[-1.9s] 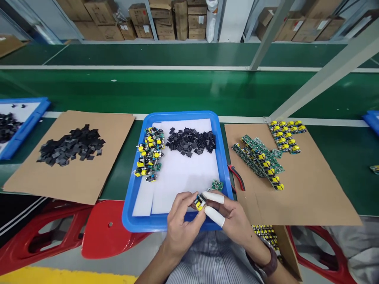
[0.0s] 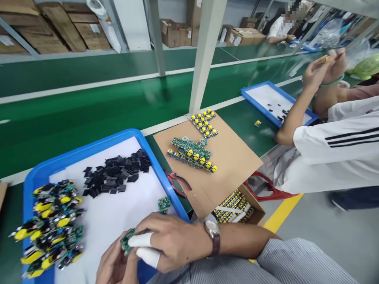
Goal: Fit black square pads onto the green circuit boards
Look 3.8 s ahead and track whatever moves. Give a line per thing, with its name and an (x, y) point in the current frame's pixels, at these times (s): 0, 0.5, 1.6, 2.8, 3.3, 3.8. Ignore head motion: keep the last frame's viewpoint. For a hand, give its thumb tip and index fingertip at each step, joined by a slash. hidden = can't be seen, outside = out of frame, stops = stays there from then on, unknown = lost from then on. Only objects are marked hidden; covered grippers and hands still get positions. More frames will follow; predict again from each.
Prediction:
small green circuit board with yellow component: (128, 240) (70, 261) hidden hidden hidden hidden
left hand: (133, 243)/(121, 236) (83, 263)/(69, 251) (175, 253)/(171, 241) (136, 250)/(131, 231) unknown
right hand: (140, 260)/(136, 245) (165, 240)/(151, 238) (166, 203)/(156, 202) (142, 231)/(129, 240) unknown

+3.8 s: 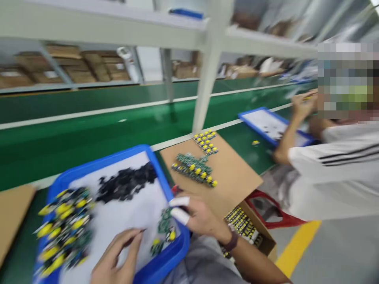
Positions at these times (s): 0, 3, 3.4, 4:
bunch of green and yellow circuit boards: (66, 217) (105, 144) (111, 146) (115, 148)
smaller bunch of green and yellow circuit boards: hidden (73, 237) (73, 237) (76, 253)
left hand: (142, 239)/(141, 237) (109, 147)/(108, 140) (108, 142)/(107, 136) outside/(67, 239)
right hand: (172, 219)/(167, 212) (98, 134)/(103, 134) (109, 133)/(112, 131) (90, 238)/(72, 229)

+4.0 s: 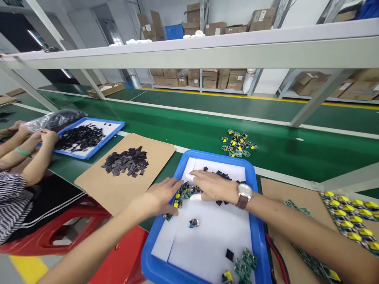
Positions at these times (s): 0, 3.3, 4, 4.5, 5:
smaller bunch of green and yellow circuit boards: (182, 196) (292, 150) hidden hidden hidden
small green circuit board with yellow component: (228, 278) (228, 278) (230, 272) (215, 268) (219, 258)
black square pad: (230, 255) (230, 255) (230, 255) (226, 245) (223, 235)
right hand: (193, 196)/(188, 180) (301, 142)/(301, 138) outside (229, 252)/(232, 259) (233, 249)/(223, 244)

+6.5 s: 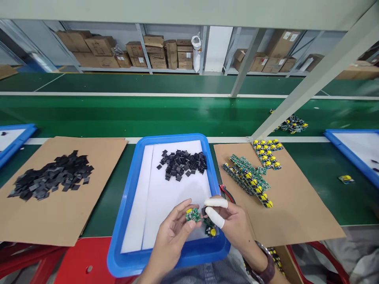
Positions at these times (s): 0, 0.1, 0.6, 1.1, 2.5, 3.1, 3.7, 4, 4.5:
small green circuit board with yellow component: (193, 215) (192, 213) (191, 216) (194, 218) (192, 216) (196, 223) (199, 227) (200, 226) (196, 224)
left hand: (193, 219)/(193, 201) (194, 220)/(193, 206) (188, 215)/(192, 204) (198, 225)/(194, 208) unknown
right hand: (208, 210)/(206, 203) (205, 213)/(203, 208) (205, 216)/(200, 210) (207, 223)/(199, 214) (200, 221)/(194, 215) (202, 226)/(198, 226) (207, 228)/(207, 234) (208, 230)/(208, 235) (201, 225)/(202, 222)

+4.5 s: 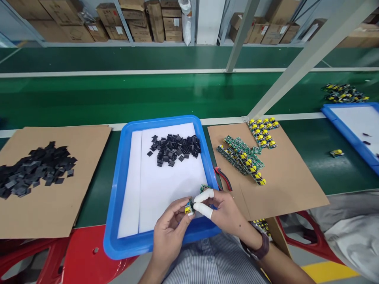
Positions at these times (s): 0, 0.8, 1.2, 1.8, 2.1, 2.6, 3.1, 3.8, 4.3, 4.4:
small green circuit board with yellow component: (189, 207) (188, 213) (189, 211) (191, 208) (192, 214) (191, 215) (195, 219) (185, 205) (191, 209) (192, 212)
right hand: (194, 209)/(194, 206) (191, 208)/(196, 205) (185, 208)/(185, 191) (195, 214)/(190, 210) (198, 216)/(195, 218) (194, 225)/(198, 212) (200, 213)/(201, 212) (185, 226)/(193, 206) (194, 217)/(189, 210) (194, 217)/(190, 211)

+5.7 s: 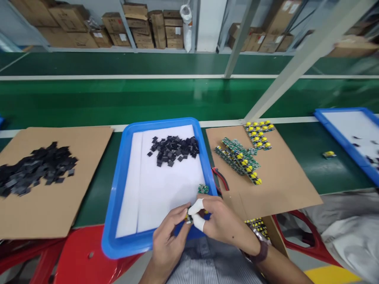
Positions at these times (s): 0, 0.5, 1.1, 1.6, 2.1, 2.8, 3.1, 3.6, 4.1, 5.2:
small green circuit board with yellow component: (189, 217) (185, 214) (180, 211) (180, 212) (164, 201) (126, 177) stops
small green circuit board with yellow component: hidden hidden hidden hidden (203, 204) (203, 204) (203, 204) (193, 213) hidden hidden

